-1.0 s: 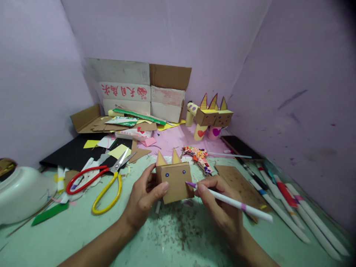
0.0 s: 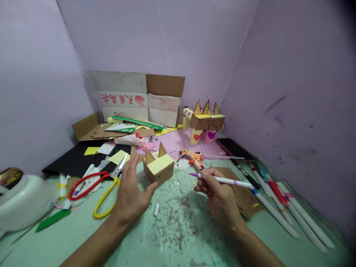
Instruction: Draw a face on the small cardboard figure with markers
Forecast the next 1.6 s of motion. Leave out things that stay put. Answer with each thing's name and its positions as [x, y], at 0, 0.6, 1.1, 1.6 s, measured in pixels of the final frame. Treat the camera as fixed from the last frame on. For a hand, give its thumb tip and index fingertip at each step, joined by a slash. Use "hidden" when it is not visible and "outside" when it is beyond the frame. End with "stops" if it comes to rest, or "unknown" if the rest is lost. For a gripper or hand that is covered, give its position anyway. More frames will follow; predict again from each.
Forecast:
white marker with purple tip: [221, 180] [217, 183] [213, 179] [201, 186]
small white marker cap: [156, 210] hidden hidden [171, 193]
left hand: [155, 179]/[142, 160] [166, 201]/[168, 195] unknown
right hand: [202, 169]/[202, 179] [197, 176]/[198, 185] [198, 172]/[199, 177] [185, 184]/[186, 191]

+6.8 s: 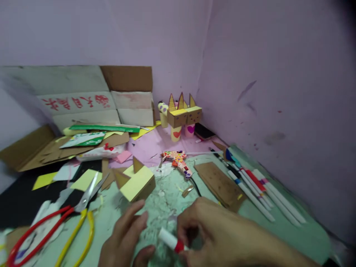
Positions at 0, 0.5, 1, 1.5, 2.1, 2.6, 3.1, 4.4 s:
small cardboard animal head with pointed ears: [136, 183] [136, 183] [136, 183] [136, 183] [140, 183] [148, 195] [151, 197] [152, 198]
white marker with red tip: [182, 248] [180, 259] [177, 259] [176, 234] [181, 232] [200, 203] [203, 222] [197, 217]
small white marker cap: [167, 238] [152, 252] [141, 248] [135, 241] [136, 244] stops
right hand: [189, 253]/[191, 248] outside [156, 256]/[182, 266] [163, 223]/[166, 248] [174, 220]/[171, 220] [192, 197]/[187, 195] [174, 212]/[175, 211] [170, 206]/[171, 210]

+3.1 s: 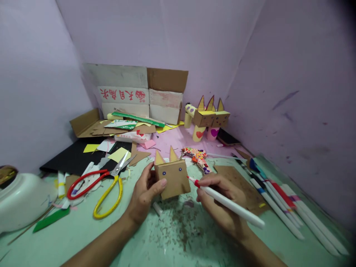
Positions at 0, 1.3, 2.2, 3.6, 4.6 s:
white marker with red tip: [225, 201] [218, 197] [220, 194] [225, 194] [215, 201]
right hand: [197, 188]/[198, 187] [193, 184]/[193, 187] [194, 182]/[195, 187] [200, 181]/[200, 185] [189, 191]/[189, 194]

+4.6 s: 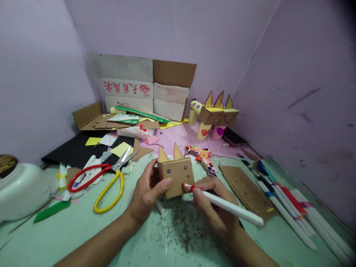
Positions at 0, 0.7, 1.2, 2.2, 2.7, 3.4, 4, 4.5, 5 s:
white marker with red tip: [222, 203] [221, 203] [222, 203] [221, 203] [222, 206] [224, 205] [221, 205] [237, 199] [228, 198]
right hand: [194, 191]/[194, 194] [193, 191]/[192, 193] [194, 190]/[193, 193] [193, 190]/[192, 194] [193, 192]/[193, 193] [195, 190]/[194, 193] [194, 190]/[193, 192] [206, 183]/[207, 187] [200, 183]/[201, 188]

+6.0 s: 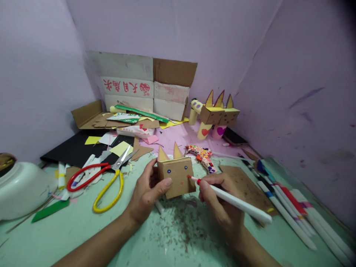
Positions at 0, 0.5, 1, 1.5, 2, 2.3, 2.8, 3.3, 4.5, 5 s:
white marker with red tip: [231, 198] [215, 194] [221, 188] [212, 188] stops
left hand: [170, 177]/[160, 158] [170, 187]/[162, 155] [171, 191]/[163, 155] [172, 192]/[166, 156] [172, 193]/[167, 157] stops
right hand: [201, 182]/[201, 186] [194, 184]/[198, 168] [191, 180]/[186, 180] [184, 178]/[184, 181] [183, 179]/[182, 182] [183, 179]/[181, 182] [181, 180]/[180, 183] [182, 180]/[180, 181] [183, 181]/[182, 185] [183, 180]/[182, 183]

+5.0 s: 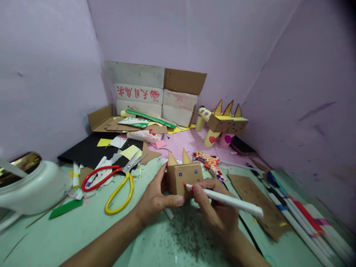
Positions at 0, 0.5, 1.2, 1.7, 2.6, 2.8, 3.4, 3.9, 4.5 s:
white marker with red tip: [224, 198] [224, 198] [233, 196] [224, 199] [245, 201] [241, 203] [232, 202] stops
right hand: [196, 187]/[194, 190] [196, 186]/[194, 190] [202, 185]/[200, 189] [196, 187]/[194, 190] [211, 186]/[209, 193] [211, 189]/[210, 196] [203, 190]/[201, 192] stops

